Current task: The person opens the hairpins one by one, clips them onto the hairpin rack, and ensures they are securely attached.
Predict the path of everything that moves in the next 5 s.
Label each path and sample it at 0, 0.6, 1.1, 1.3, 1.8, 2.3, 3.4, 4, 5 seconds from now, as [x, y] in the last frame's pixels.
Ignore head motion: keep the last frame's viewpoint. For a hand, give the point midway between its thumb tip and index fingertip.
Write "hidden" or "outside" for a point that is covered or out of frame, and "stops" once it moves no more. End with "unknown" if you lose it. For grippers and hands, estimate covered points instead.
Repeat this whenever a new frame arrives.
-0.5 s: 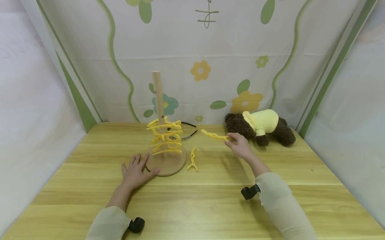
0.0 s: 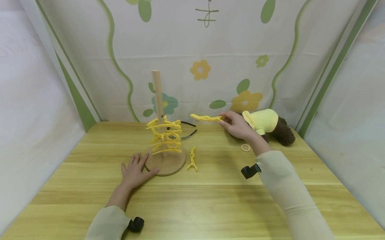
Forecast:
yellow hair clip: [206, 118] [184, 112] [167, 113] stops
right hand: [219, 119] [198, 112] [180, 112] [175, 111] [172, 112] [178, 111] [195, 156] [194, 167] [207, 160]

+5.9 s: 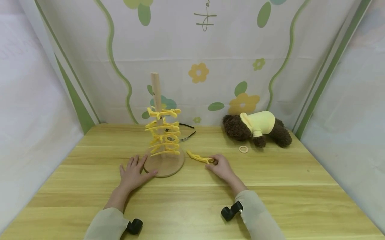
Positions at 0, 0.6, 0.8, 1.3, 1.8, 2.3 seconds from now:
yellow hair clip: [200, 159] [202, 158] [205, 156] [211, 137] [211, 113] [202, 103]
right hand: [207, 163] [211, 161] [214, 158] [222, 139] [223, 114] [215, 104]

